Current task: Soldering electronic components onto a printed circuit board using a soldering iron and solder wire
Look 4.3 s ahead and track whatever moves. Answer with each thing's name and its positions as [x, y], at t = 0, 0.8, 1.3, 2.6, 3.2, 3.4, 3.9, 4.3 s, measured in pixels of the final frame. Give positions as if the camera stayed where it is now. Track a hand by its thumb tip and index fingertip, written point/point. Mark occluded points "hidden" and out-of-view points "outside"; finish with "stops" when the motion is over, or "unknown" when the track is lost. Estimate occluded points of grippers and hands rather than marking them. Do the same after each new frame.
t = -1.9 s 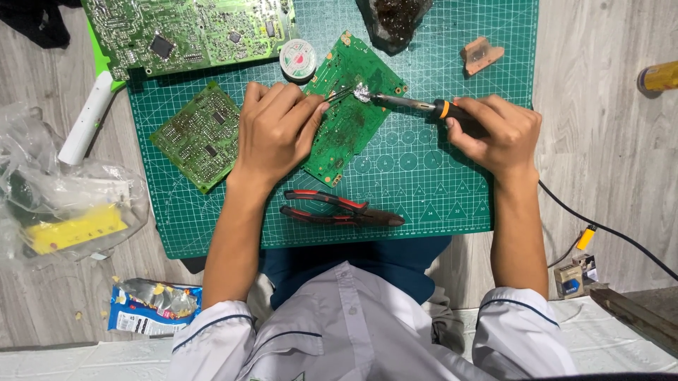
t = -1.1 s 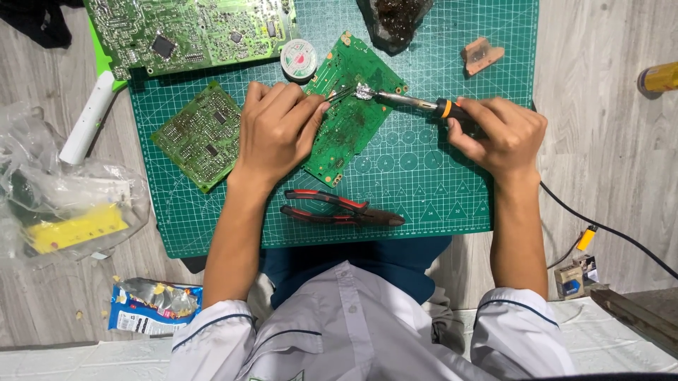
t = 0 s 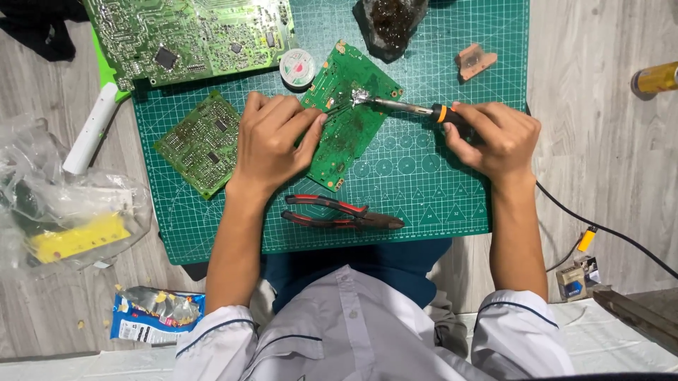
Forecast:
black and orange soldering iron: [439, 113] [442, 109] [442, 107] [443, 107] [443, 106] [441, 108] [446, 102] [447, 102]
thin dark tweezers: [329, 111] [331, 112] [335, 112] [343, 114] [344, 114] [340, 108] [336, 102] [334, 99]
left hand: [321, 112]/[321, 116] [326, 113]/[324, 116] [329, 111]/[327, 115] [337, 113]/[335, 113] [339, 114]/[337, 113] [337, 111]/[335, 107] [330, 104]/[329, 102] [328, 98]/[325, 99]
right hand: [450, 117]/[456, 104] [453, 111]/[459, 100] [453, 110]/[458, 99] [454, 110]/[460, 101] [454, 110]/[461, 100] [453, 113]/[460, 102] [457, 108]/[465, 98] [460, 108]/[468, 94]

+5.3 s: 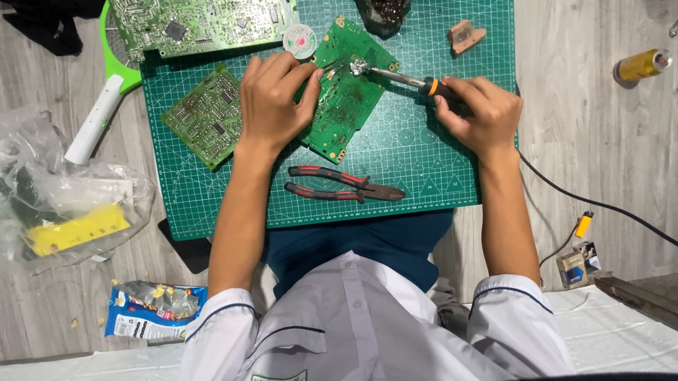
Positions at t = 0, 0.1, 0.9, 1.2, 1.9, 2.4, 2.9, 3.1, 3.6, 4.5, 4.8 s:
thin dark tweezers: [324, 69] [326, 67] [330, 72] [330, 73] [331, 73] [328, 75] [331, 85] [332, 89] [336, 92] [331, 85] [324, 73]
left hand: [317, 70]/[315, 69] [319, 69]/[316, 67] [324, 73]/[320, 76] [325, 74]/[322, 76] [323, 75]/[323, 76] [321, 74]/[319, 77] [322, 83]/[320, 86] [326, 85]/[322, 90] [331, 88]/[328, 94] [323, 81]/[321, 87] [316, 72]/[314, 75]

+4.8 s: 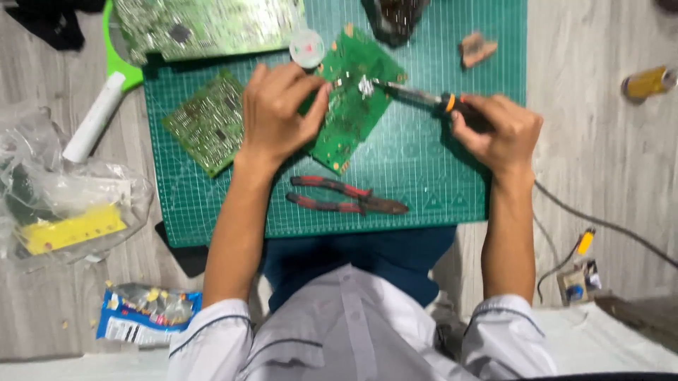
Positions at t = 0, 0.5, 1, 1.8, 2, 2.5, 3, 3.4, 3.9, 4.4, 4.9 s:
black and orange soldering iron: [447, 102] [444, 106] [446, 104] [444, 108] [444, 108] [444, 109] [440, 110] [440, 109] [437, 110] stops
right hand: [460, 110]/[466, 95] [459, 113]/[463, 98] [456, 113]/[463, 98] [454, 117]/[461, 102] [455, 117]/[461, 101] [454, 116]/[460, 102] [451, 118]/[457, 102] [451, 116]/[458, 100] [445, 113]/[456, 104] [450, 111]/[456, 108] [449, 110]/[454, 109]

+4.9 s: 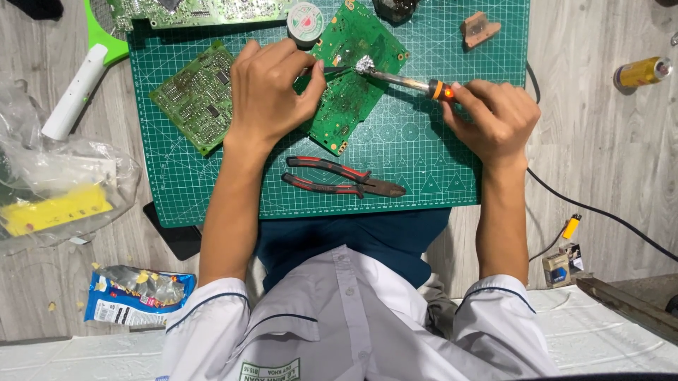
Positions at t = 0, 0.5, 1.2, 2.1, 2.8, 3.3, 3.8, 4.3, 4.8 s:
black and orange soldering iron: [434, 89] [440, 85] [434, 87] [439, 88] [449, 78] [450, 73] [448, 72] stops
thin dark tweezers: [326, 71] [328, 70] [328, 69] [331, 67] [331, 63] [339, 56] stops
left hand: [315, 59]/[310, 71] [316, 59]/[309, 71] [316, 58]/[311, 68] [318, 58]/[314, 65] [321, 53]/[314, 61] [329, 49]/[320, 55] stops
right hand: [449, 89]/[456, 88] [451, 87]/[462, 84] [448, 89]/[455, 85] [450, 95]/[462, 82] [461, 89]/[472, 73] [459, 83]/[471, 71] stops

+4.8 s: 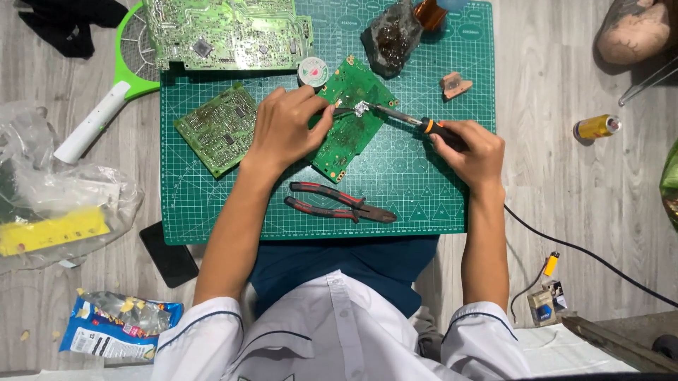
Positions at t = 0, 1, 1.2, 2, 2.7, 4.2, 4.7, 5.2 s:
left hand: [330, 104]/[324, 110] [327, 106]/[323, 112] [328, 106]/[322, 111] [325, 112]/[319, 117] [331, 113]/[323, 116] [335, 118]/[327, 121] stops

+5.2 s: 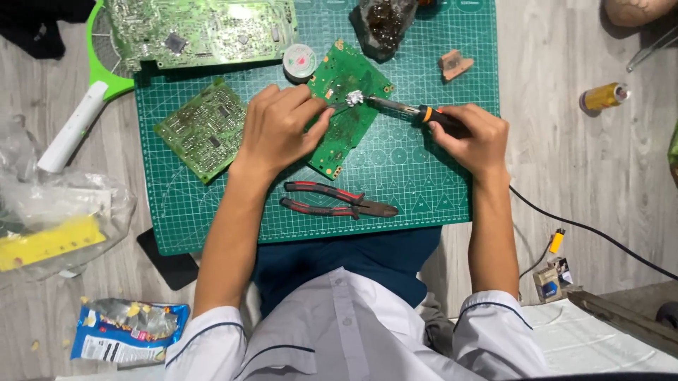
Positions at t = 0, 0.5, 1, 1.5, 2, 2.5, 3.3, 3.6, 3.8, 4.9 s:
thin dark tweezers: [334, 107] [332, 107] [331, 103] [350, 121] [354, 127] [332, 109] [341, 117] [327, 103] [326, 101] [330, 105]
shiny solder-covered chip: [355, 97] [355, 100] [362, 115] [362, 115] [360, 115] [357, 100] [351, 105] [342, 91] [344, 93] [349, 96]
left hand: [329, 105]/[321, 109] [326, 105]/[319, 108] [324, 100]/[318, 103] [346, 118]/[336, 125] [348, 122]/[338, 135] [327, 108]/[319, 115] [336, 116]/[328, 119] [323, 104]/[317, 112] [316, 99]/[311, 103] [322, 102]/[315, 109]

